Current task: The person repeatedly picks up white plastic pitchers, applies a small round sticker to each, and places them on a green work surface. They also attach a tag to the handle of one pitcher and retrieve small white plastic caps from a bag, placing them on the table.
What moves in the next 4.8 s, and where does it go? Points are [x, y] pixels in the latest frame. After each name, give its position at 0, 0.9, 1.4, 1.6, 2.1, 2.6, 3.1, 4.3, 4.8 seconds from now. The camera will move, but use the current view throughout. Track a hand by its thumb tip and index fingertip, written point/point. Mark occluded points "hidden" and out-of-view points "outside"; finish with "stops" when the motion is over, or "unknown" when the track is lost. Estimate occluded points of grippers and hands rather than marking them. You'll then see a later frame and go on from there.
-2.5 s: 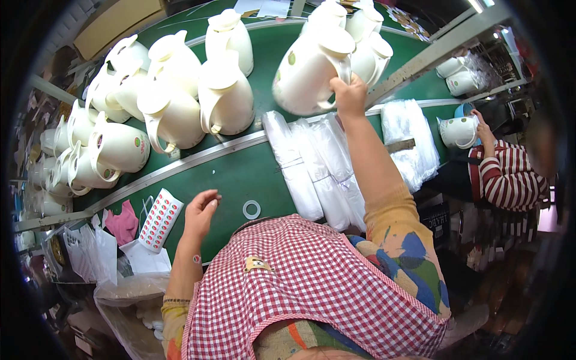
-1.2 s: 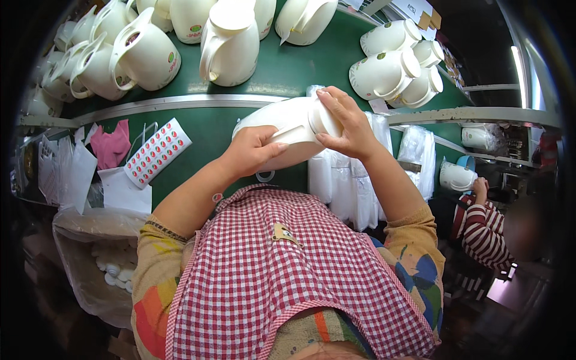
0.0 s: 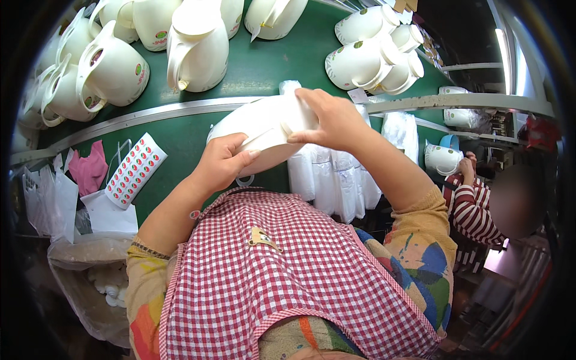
white plastic pitcher: [263, 132] [259, 137] [255, 129] [264, 103] [270, 104] [254, 143] [259, 140] [316, 78] [339, 28]
small round red and green sticker: [194, 214] [196, 212] [221, 177] [222, 168] [228, 188] [255, 176] [272, 169] hidden hidden
left hand: [255, 155]/[253, 156] [259, 148]/[257, 145] [275, 102]/[271, 106] [268, 88]/[266, 97] [277, 94]/[281, 98] [264, 96]/[266, 99] [274, 94]/[274, 98] [317, 134]/[318, 122] [194, 119]/[193, 117]
right hand: [298, 140]/[298, 97] [296, 139]/[288, 95] [269, 115]/[267, 93] [233, 186]/[220, 173] [238, 186]/[238, 186] [276, 185]/[274, 183] [275, 165]/[274, 164] [331, 108]/[331, 108] [345, 32]/[345, 34]

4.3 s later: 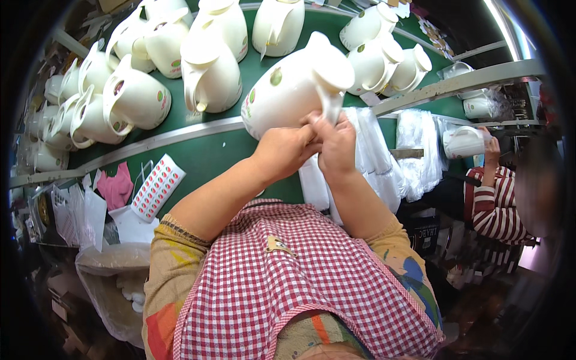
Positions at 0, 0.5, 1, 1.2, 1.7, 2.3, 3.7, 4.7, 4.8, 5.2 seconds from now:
white plastic pitcher: [295, 90] [328, 34] [331, 38] stops
white plastic pitcher: [278, 25] [278, 25] [281, 18] [281, 23] [292, 61] [262, 153] [251, 172] [235, 159] [239, 165] [221, 148]
left hand: [312, 144]/[311, 132] [201, 141]/[201, 139] [276, 42]/[266, 37] [289, 29]/[290, 35] [298, 74]/[295, 83] [267, 176]/[264, 175] [245, 200]/[244, 196] [248, 198]/[241, 195] [239, 194]/[235, 191] [233, 187]/[224, 180]
right hand: [318, 116]/[319, 116] [337, 36]/[338, 37] outside outside [327, 56]/[311, 28] [301, 154]/[291, 118] [286, 186]/[280, 139] [267, 167]/[260, 131] [263, 181]/[246, 145] [226, 136]/[223, 111]

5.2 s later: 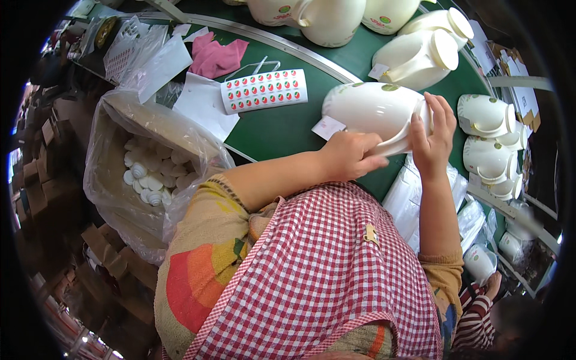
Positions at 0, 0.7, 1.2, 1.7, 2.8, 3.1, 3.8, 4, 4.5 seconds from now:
sheet of red and green stickers: [265, 91] [276, 97] [303, 155] [296, 161] [274, 144] [267, 142] [259, 140] [255, 141] [253, 142]
left hand: [380, 160]/[374, 146] [253, 97]/[255, 93] [293, 161]/[301, 152] [268, 135]/[268, 130] [242, 121]/[244, 106] [234, 120]/[234, 105] [216, 115]/[210, 101] [211, 117]/[203, 102] [200, 117]/[191, 103]
right hand: [415, 119]/[426, 101] [372, 163]/[377, 143] [315, 176]/[321, 144] [287, 151]/[289, 135] [291, 153]/[299, 145] [290, 148]/[298, 152] [304, 153]/[312, 154] [307, 152]/[313, 156] [317, 156]/[318, 155]

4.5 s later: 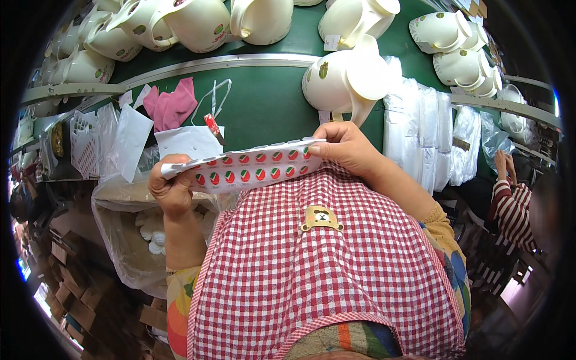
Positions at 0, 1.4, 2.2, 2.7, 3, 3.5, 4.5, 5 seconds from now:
sheet of red and green stickers: [250, 166] [282, 99] [265, 134] [278, 131] [302, 111] [278, 130] [260, 129] [280, 133]
small round red and green sticker: hidden [215, 155] [184, 176] [206, 169] [226, 159] [195, 170] [211, 167] [194, 173]
small round red and green sticker: hidden hidden hidden [269, 103] [228, 150] [202, 161] [220, 155] [201, 164]
small round red and green sticker: hidden hidden hidden hidden hidden hidden [230, 143] [211, 155]
left hand: [194, 173]/[180, 166] [249, 105]/[245, 110] [222, 126]/[217, 120] [249, 120]/[243, 113] [263, 110]/[243, 119] [238, 121]/[231, 115] [250, 115]/[242, 115] [241, 126]/[234, 115]
right hand: [311, 151]/[311, 149] [240, 154]/[221, 155] [325, 120]/[320, 117] [287, 102]/[282, 96] [251, 156]/[232, 155] [323, 114]/[320, 110] [263, 140]/[247, 131] [313, 115]/[311, 117]

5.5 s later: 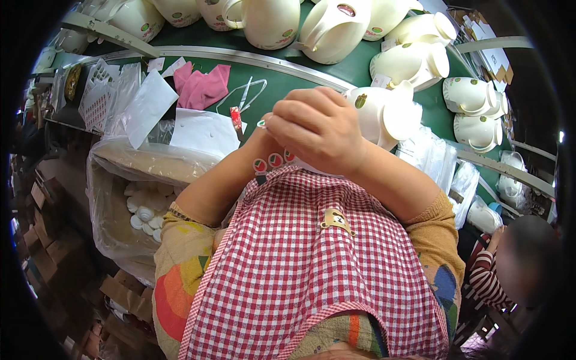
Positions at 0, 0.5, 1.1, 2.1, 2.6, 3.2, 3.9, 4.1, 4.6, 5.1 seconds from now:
sheet of red and green stickers: [308, 166] [323, 145] [322, 145] [323, 147] [322, 148] [317, 164] [322, 148] [325, 145] [322, 158] [317, 148]
small round red and green sticker: [260, 166] [239, 161] [236, 159] [227, 155] [227, 157] [253, 162] [239, 158] [241, 159] [246, 163] [244, 159]
small round red and green sticker: [275, 160] [251, 155] [248, 155] [236, 150] [236, 153] [268, 158] [252, 154] [256, 156] [261, 161] [259, 156]
small round red and green sticker: [290, 156] [265, 149] [261, 148] [249, 145] [249, 149] [283, 154] [268, 152] [270, 152] [276, 159] [274, 153]
small round red and green sticker: [262, 123] [240, 129] [237, 128] [228, 124] [227, 128] [262, 132] [246, 127] [249, 129] [255, 136] [253, 130]
small round red and green sticker: hidden hidden hidden hidden [339, 136] [272, 115] [261, 113] [263, 115] [271, 122] [267, 116]
small round red and green sticker: hidden hidden hidden hidden hidden hidden [320, 126] [326, 110] [287, 117] [285, 109]
left hand: [311, 133]/[312, 119] [295, 132]/[294, 122] [294, 132]/[294, 121] [285, 131]/[283, 117] [284, 134]/[285, 119] [307, 131]/[313, 120] [298, 141]/[305, 124] [300, 142]/[308, 128] [305, 145]/[312, 133] [300, 142]/[303, 130]
right hand: [282, 135]/[273, 124] [334, 126]/[333, 114] [338, 134]/[335, 132] [343, 138]/[336, 136] [346, 134]/[340, 135] [290, 130]/[278, 119] [327, 129]/[322, 127] [337, 109]/[332, 109] [306, 124]/[299, 118] [321, 128]/[322, 123]

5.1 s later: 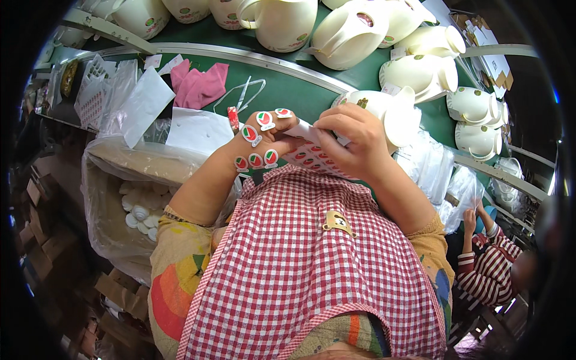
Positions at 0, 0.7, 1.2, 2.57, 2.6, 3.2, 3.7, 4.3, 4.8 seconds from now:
sheet of red and green stickers: [315, 154] [308, 144] [304, 137] [303, 136] [303, 137] [309, 145] [305, 142] [308, 142] [275, 117]
small round red and green sticker: [241, 163] [237, 156] [235, 151] [222, 147] [221, 147] [227, 156] [225, 154] [227, 151] [202, 142]
small round red and green sticker: [256, 160] [251, 150] [249, 144] [233, 139] [232, 139] [241, 149] [239, 146] [242, 143] [212, 133]
small round red and green sticker: [271, 157] [266, 146] [262, 138] [246, 130] [245, 131] [256, 141] [254, 139] [257, 136] [221, 124]
small round red and green sticker: [250, 133] [235, 138] [224, 142] [212, 143] [212, 143] [217, 148] [215, 146] [216, 144] [189, 142]
small round red and green sticker: [265, 119] [250, 118] [240, 118] [225, 117] [224, 117] [232, 122] [230, 120] [233, 117] [199, 118]
small round red and green sticker: [284, 112] [265, 108] [253, 105] [234, 103] [234, 104] [244, 107] [243, 104] [246, 103] [204, 104]
small round red and green sticker: hidden [246, 148] hidden [204, 168] [203, 169] [206, 174] [204, 173] [205, 171] [188, 166]
small round red and green sticker: hidden hidden hidden hidden hidden hidden [321, 129] [322, 128] [330, 113]
left hand: [297, 146]/[301, 135] [306, 133]/[308, 121] [291, 128]/[292, 115] [276, 121]/[276, 105] [276, 122]/[276, 105] [286, 129]/[286, 112] [282, 127]/[282, 110] [285, 127]/[283, 111] [235, 112]/[229, 94]
right hand: [320, 134]/[321, 129] [263, 160]/[250, 152] [325, 136]/[328, 127] [329, 127]/[329, 107] [330, 128]/[330, 109] [324, 138]/[321, 127] [326, 135]/[321, 126] [328, 132]/[323, 129] [341, 115]/[337, 113]

